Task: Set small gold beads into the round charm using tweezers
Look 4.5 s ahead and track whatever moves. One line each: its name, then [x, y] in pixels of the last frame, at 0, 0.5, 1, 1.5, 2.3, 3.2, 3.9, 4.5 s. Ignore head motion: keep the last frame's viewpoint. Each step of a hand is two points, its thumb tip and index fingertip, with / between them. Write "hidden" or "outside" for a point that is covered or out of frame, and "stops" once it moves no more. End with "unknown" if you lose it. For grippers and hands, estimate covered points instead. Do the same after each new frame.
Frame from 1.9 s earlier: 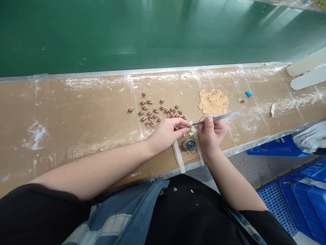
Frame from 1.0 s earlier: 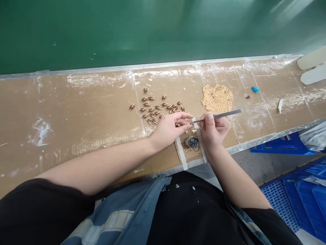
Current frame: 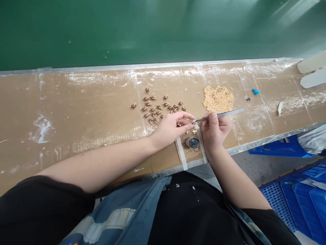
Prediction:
metal tweezers: [220, 115] [219, 116] [218, 114] [222, 120] [213, 117] [205, 116] [242, 111] [227, 110]
left hand: [194, 127]/[194, 121] [194, 127]/[194, 122] [195, 127]/[194, 123] [195, 122]/[187, 116] [193, 121]/[188, 117] [184, 107]/[186, 116] [191, 113]/[191, 116] [189, 114]/[193, 116]
right hand: [212, 112]/[203, 120] [210, 113]/[202, 121] [213, 111]/[204, 119] [211, 119]/[206, 126] [201, 115]/[198, 116] [196, 118]/[197, 121] [236, 109]/[226, 107] [217, 109]/[217, 111]

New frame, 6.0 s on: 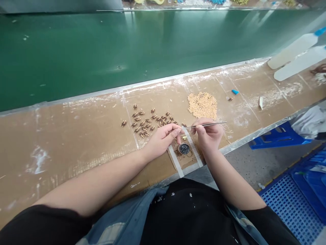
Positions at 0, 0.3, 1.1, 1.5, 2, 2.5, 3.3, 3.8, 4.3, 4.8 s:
metal tweezers: [205, 125] [205, 126] [203, 126] [203, 127] [211, 135] [207, 146] [208, 149] [212, 122] [203, 119] [201, 120]
left hand: [182, 128]/[182, 135] [180, 128]/[181, 134] [180, 129]/[181, 134] [181, 129]/[181, 135] [177, 128]/[185, 125] [184, 128]/[181, 134] [183, 126]/[182, 123] [184, 132]/[186, 131] [182, 134]/[183, 126] [182, 135]/[182, 129]
right hand: [195, 125]/[194, 127] [194, 127]/[193, 129] [192, 126]/[191, 130] [192, 127]/[191, 130] [206, 135]/[201, 138] [201, 144]/[196, 146] [198, 147]/[195, 148] [211, 122]/[203, 126] [203, 115]/[198, 123] [199, 117]/[194, 125]

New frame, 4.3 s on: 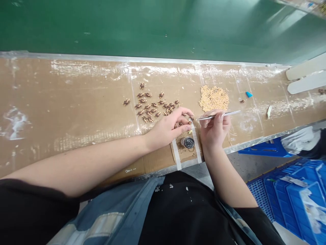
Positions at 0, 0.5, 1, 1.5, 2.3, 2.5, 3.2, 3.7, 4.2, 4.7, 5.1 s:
metal tweezers: [218, 116] [216, 116] [217, 117] [217, 117] [217, 115] [218, 114] [217, 119] [220, 117] [210, 115] [234, 113] [226, 113]
left hand: [190, 127]/[193, 119] [191, 128]/[191, 122] [192, 127]/[191, 122] [191, 127]/[190, 123] [189, 125]/[189, 121] [188, 124]/[189, 121] [190, 124]/[185, 118] [192, 120]/[184, 115] [179, 115]/[181, 110] [182, 117]/[193, 112] [187, 114]/[187, 110]
right hand: [222, 111]/[210, 119] [217, 113]/[206, 120] [217, 113]/[206, 122] [217, 114]/[206, 121] [219, 112]/[207, 118] [220, 111]/[207, 117] [216, 115]/[205, 122] [220, 113]/[209, 120] [200, 111]/[199, 118] [228, 108]/[222, 112] [218, 109]/[215, 112]

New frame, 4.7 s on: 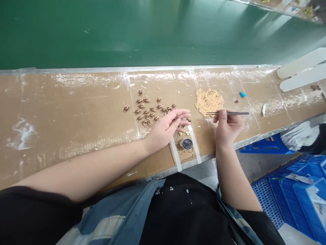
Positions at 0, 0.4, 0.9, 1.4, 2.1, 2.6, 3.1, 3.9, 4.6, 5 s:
metal tweezers: [227, 113] [221, 113] [221, 113] [206, 121] [216, 126] [218, 132] [218, 136] [212, 142] [216, 126] [214, 124]
left hand: [179, 120]/[189, 115] [183, 117]/[183, 113] [180, 118]/[184, 121] [189, 124]/[185, 134] [193, 126]/[189, 131] [193, 126]/[190, 131] [180, 116]/[185, 120] [181, 119]/[188, 111] [186, 125]/[193, 119] [187, 126]/[189, 122]
right hand: [221, 109]/[217, 113] [213, 110]/[211, 113] [214, 111]/[211, 114] [207, 117]/[200, 122] [212, 127]/[203, 127] [207, 129]/[201, 130] [211, 136]/[203, 138] [199, 141]/[196, 141] [216, 124]/[206, 127] [212, 122]/[202, 125]

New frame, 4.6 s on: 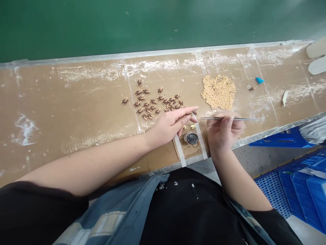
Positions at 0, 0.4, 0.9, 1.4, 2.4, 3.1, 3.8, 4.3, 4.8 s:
metal tweezers: [227, 118] [224, 116] [222, 115] [222, 115] [229, 109] [226, 112] [228, 111] [230, 113] [226, 112]
small brown and gold charm: hidden [193, 116] [193, 117] [193, 116] [186, 109] hidden hidden hidden hidden
pile of brown and gold charms: [154, 104] [154, 104] [154, 104] [154, 104] [154, 104] [154, 104] [176, 103] [186, 105] [172, 93]
left hand: [191, 117]/[199, 110] [192, 119]/[195, 114] [193, 120]/[194, 117] [192, 119]/[193, 117] [187, 109]/[180, 110] [138, 117]/[126, 96] [187, 122]/[188, 88] [195, 116]/[193, 111] [184, 104]/[183, 92]
right hand: [227, 116]/[214, 120] [223, 114]/[210, 117] [222, 113]/[207, 117] [220, 113]/[208, 118] [234, 102]/[217, 106] [232, 106]/[215, 111] [232, 104]/[215, 108] [239, 105]/[216, 110] [243, 101]/[214, 108]

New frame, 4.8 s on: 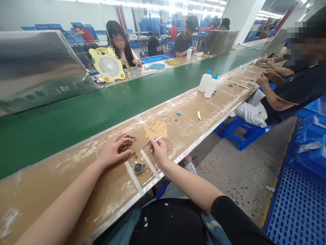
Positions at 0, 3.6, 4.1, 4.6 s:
pile of brown and gold charms: [126, 144] [126, 134] stops
handful of brown pieces: hidden outside outside [96, 173]
left hand: [133, 148]/[132, 141] outside outside [100, 177]/[100, 170]

